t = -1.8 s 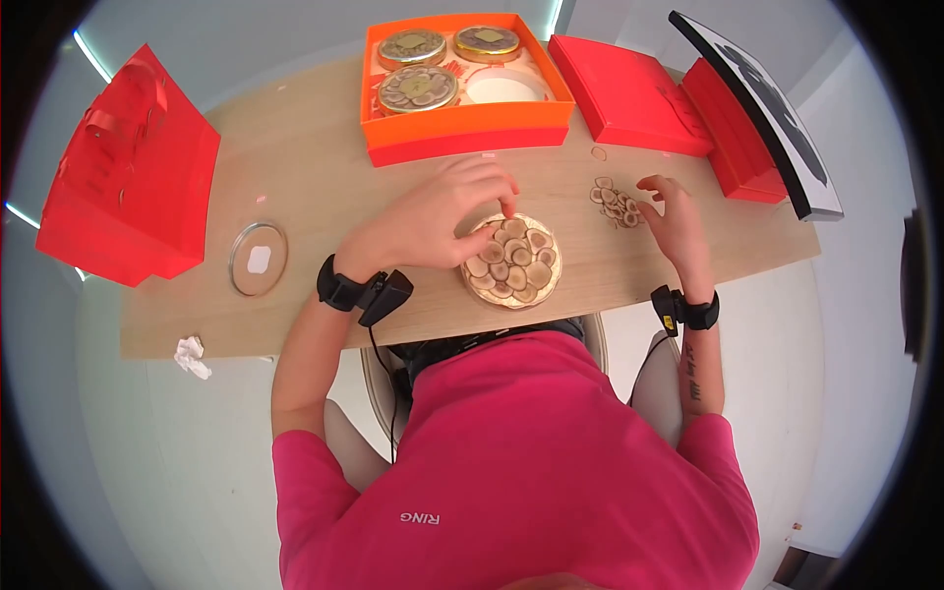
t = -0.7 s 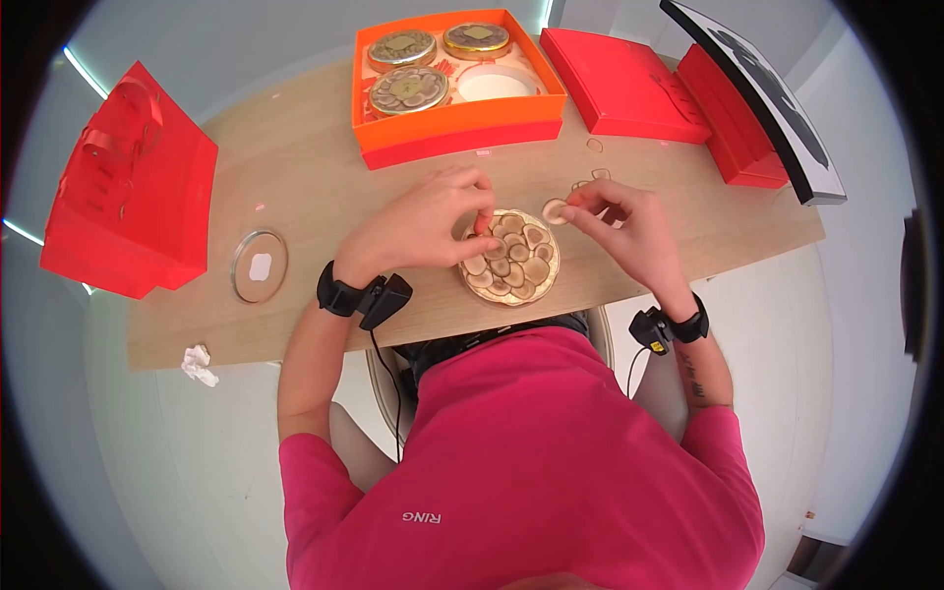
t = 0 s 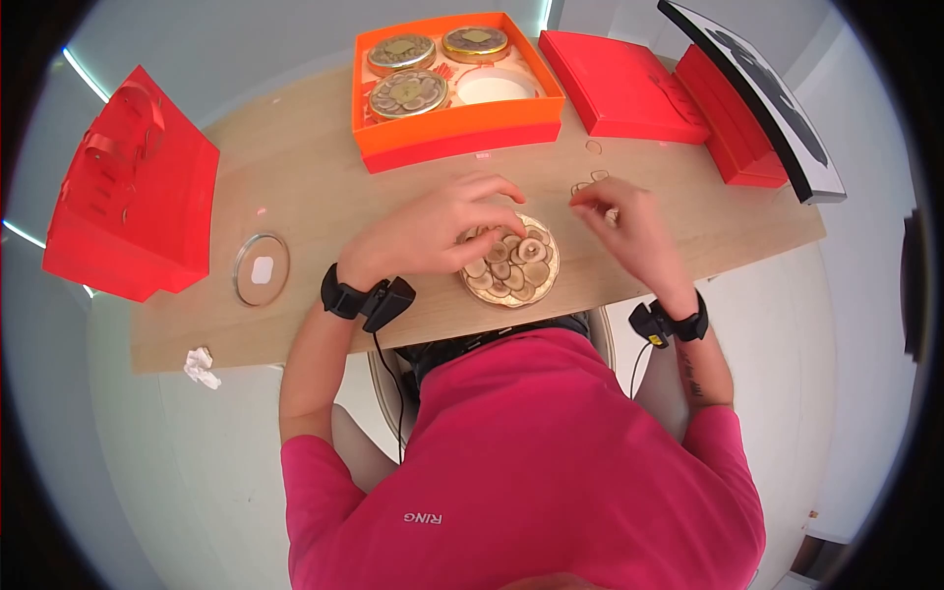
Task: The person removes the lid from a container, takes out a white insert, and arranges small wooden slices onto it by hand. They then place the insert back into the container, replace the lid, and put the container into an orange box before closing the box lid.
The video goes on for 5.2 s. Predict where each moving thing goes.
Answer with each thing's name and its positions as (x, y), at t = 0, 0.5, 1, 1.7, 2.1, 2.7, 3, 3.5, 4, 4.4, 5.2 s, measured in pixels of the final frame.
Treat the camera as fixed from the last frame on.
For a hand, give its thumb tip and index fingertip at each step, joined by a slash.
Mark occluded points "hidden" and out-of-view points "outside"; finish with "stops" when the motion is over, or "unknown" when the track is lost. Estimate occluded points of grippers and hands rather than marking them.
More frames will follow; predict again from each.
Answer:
round dark-centred wooden slice: hidden (612, 198) (609, 197) (546, 258) (520, 280) (520, 280) (529, 267) stops
pale oval wooden slice: hidden hidden hidden hidden (626, 214) (604, 226) (566, 225) (635, 209) (636, 204) (640, 205) (647, 208)
left hand: (493, 238)/(516, 233) (513, 249)/(533, 233) (522, 243)/(514, 235) (524, 234)/(513, 221) (516, 275)/(510, 256) (507, 284)/(510, 277) (502, 264)/(507, 255) (499, 268)/(524, 268) (499, 260)/(532, 259) (498, 271)/(538, 276) (479, 234)/(501, 240)
right hand: (582, 212)/(581, 203) (613, 200)/(619, 188) (607, 196)/(615, 186) (554, 251)/(554, 242) (635, 208)/(637, 196) (606, 221)/(613, 214) (574, 223)/(572, 215) (640, 210)/(645, 199) (641, 208)/(643, 199) (641, 206)/(639, 197) (647, 208)/(648, 200)

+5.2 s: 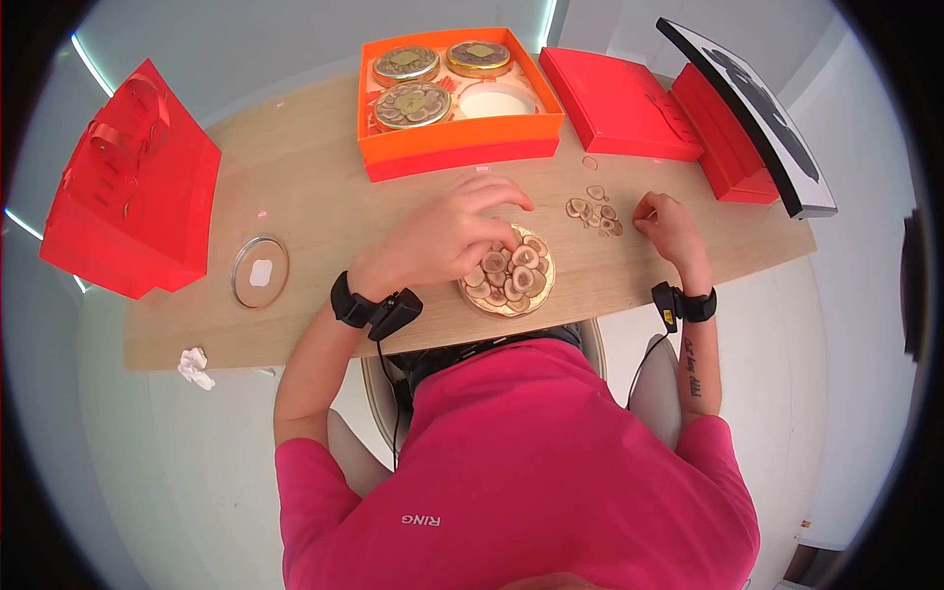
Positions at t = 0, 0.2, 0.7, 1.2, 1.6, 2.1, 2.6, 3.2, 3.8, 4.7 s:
pale oval wooden slice: (640, 223) (642, 223) (642, 224) (605, 225) (506, 279) (499, 287) (494, 280) stops
brown wooden slice: hidden hidden hidden hidden hidden hidden (606, 216) (607, 217) (533, 236) (511, 239)
left hand: (479, 244)/(500, 250) (472, 231)/(487, 238) (471, 223)/(494, 226) (468, 221)/(490, 222) (470, 221)/(492, 220) (505, 284)/(530, 244) (491, 273)/(519, 237) (450, 250)/(481, 222) (452, 242)/(488, 217) (511, 251)/(504, 230)
right hand: (641, 223)/(641, 215) (638, 223)/(641, 215) (639, 225)/(643, 215) (611, 230)/(610, 219) (523, 275)/(514, 260) (624, 218)/(625, 204) (613, 225)/(618, 215) (608, 217)/(614, 210) (539, 242)/(545, 238) (618, 203)/(613, 190)

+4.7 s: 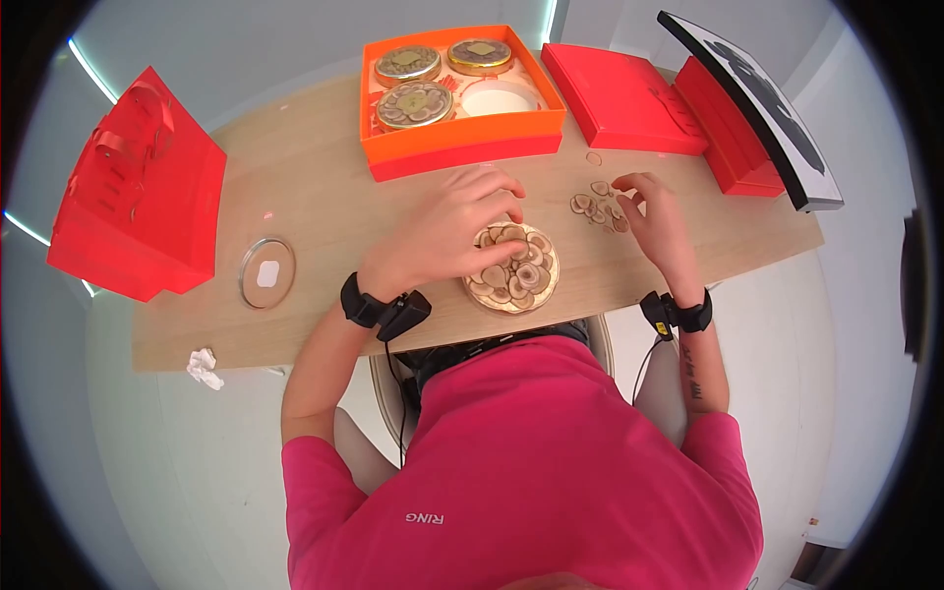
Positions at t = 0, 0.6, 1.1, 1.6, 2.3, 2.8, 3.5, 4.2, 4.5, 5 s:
teardrop-shaped wooden slice: hidden hidden (600, 188) (601, 190) (603, 199) (520, 255) stops
left hand: (515, 248)/(507, 227) (521, 258)/(502, 243) (514, 224)/(495, 216) (509, 228)/(505, 221) (508, 223)/(515, 214) (485, 201)/(491, 189) (517, 267)/(503, 245) (483, 196)/(473, 192) (487, 202)/(476, 196) (500, 222)/(488, 213)
right hand: (622, 198)/(618, 185) (621, 215)/(623, 210) (612, 193)/(608, 181) (603, 195)/(602, 186) (603, 196)/(602, 188) (545, 257)/(539, 249) (615, 224)/(619, 210) (584, 228)/(586, 217) (547, 215)/(539, 202) (610, 180)/(599, 155)

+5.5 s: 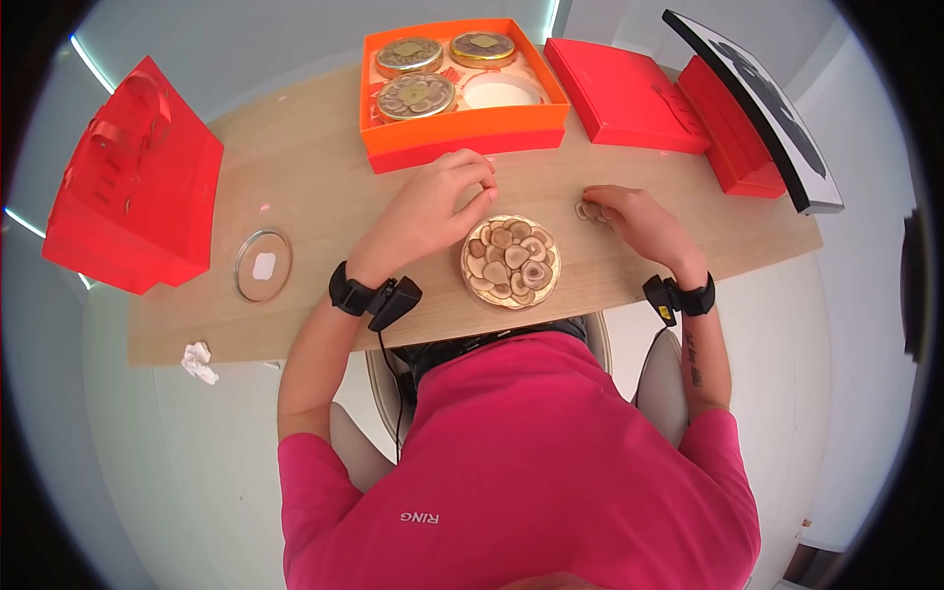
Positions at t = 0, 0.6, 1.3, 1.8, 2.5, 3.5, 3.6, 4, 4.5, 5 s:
small tan wooden slice: hidden hidden hidden hidden (594, 213) (525, 259) (514, 267) (512, 281) stops
left hand: (492, 196)/(485, 191) (493, 196)/(486, 189) (507, 235)/(499, 217) (512, 240)/(527, 234) (505, 227)/(518, 224) (472, 211)/(489, 204) (474, 212)/(490, 206) (473, 213)/(492, 210) (498, 276)/(504, 267) (503, 278)/(504, 272)
right hand: (609, 213)/(590, 196) (627, 203)/(616, 184) (565, 234)/(564, 225) (620, 200)/(619, 191) (597, 219)/(598, 207) (529, 256)/(532, 251) (528, 261)/(532, 256) (531, 271)/(533, 263) (607, 217)/(607, 204) (589, 217)/(594, 208)

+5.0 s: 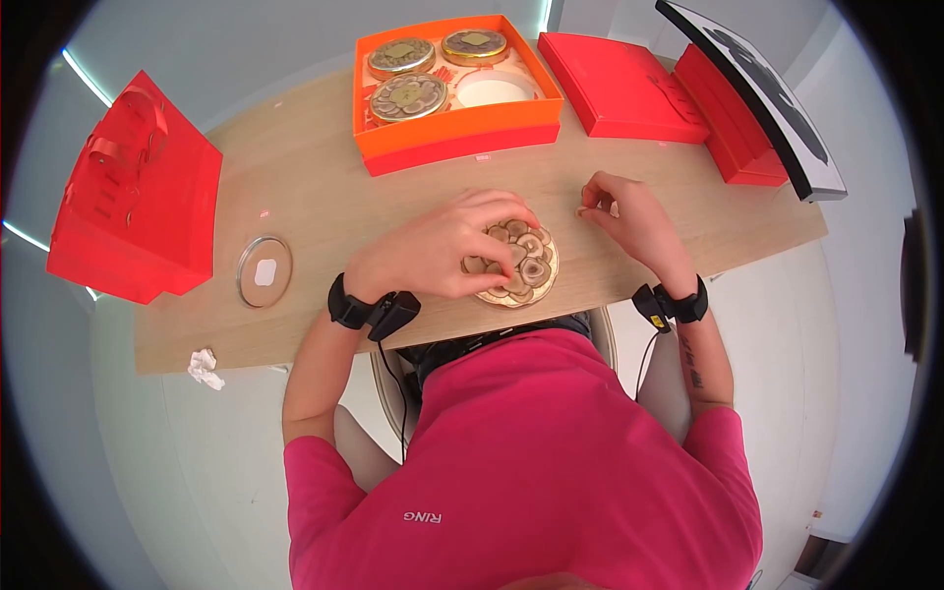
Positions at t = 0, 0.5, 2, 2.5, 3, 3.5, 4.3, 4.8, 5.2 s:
oval pale-rimmed wooden slice: (586, 211) (498, 244) (488, 247) (490, 246) (492, 245) (491, 246) (489, 248) (489, 248) hidden
round brown wooden slice: hidden hidden (597, 193) (536, 248) (537, 255) stops
tan wooden slice: hidden hidden hidden hidden (596, 211) (598, 217) (516, 232) (511, 255) (510, 254)
left hand: (500, 277)/(501, 271) (479, 203)/(473, 197) (490, 262)/(453, 242) (494, 246)/(461, 237) (494, 243)/(474, 235) (506, 277)/(527, 268) (454, 217)/(471, 225) (455, 220)/(469, 231) (464, 244)/(490, 252)
right hand: (587, 212)/(592, 202) (524, 256)/(514, 241) (596, 189)/(601, 182) (552, 234)/(553, 224) (616, 212)/(617, 200) (598, 215)/(601, 204) (544, 250)/(529, 235) (540, 275)/(523, 264) (598, 212)/(590, 198)

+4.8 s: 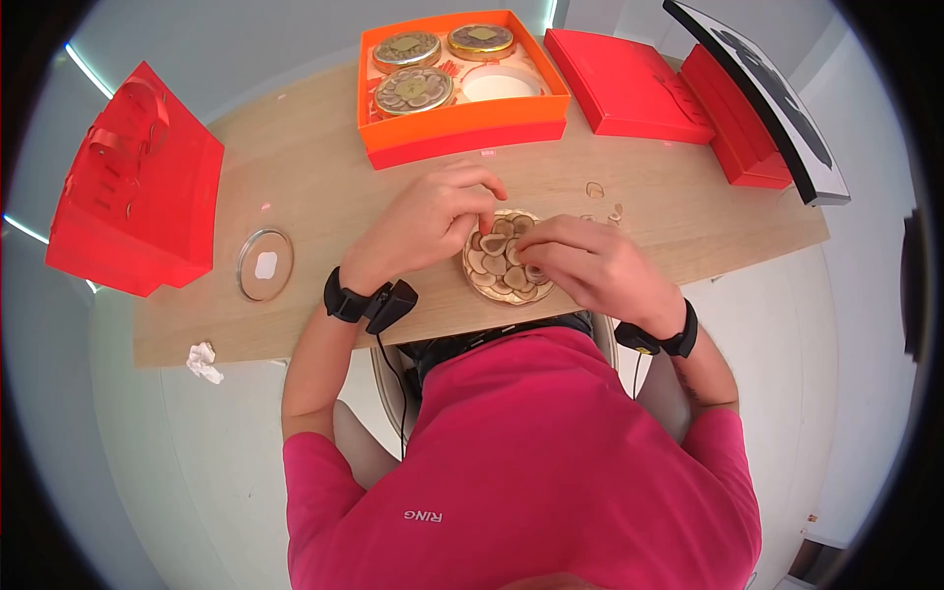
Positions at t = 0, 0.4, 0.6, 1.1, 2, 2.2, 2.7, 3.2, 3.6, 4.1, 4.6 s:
small dark wooden slice: (588, 220) (588, 220) (588, 220) (589, 219) (529, 240) (533, 238) (533, 238) hidden hidden hidden hidden
small wooden slice: hidden hidden hidden hidden hidden hidden (615, 218) (610, 221) (607, 220) (611, 224) (553, 236)
left hand: (460, 215)/(474, 226) (468, 239)/(495, 247) (471, 258)/(510, 269) (469, 262)/(508, 276) (462, 253)/(491, 268) (463, 248)/(498, 262) (479, 261)/(532, 269) (470, 240)/(517, 255) (466, 235)/(510, 248) (462, 231)/(506, 238) (459, 220)/(492, 225)
right hand: (545, 272)/(529, 261) (605, 210)/(596, 195) (626, 215)/(620, 200) (597, 223)/(595, 212) (545, 249)/(543, 244) (584, 218)/(584, 212) (627, 219)/(624, 204) (619, 228)/(615, 211) (616, 223)/(613, 215) (617, 227)/(617, 218) (559, 239)/(562, 233)

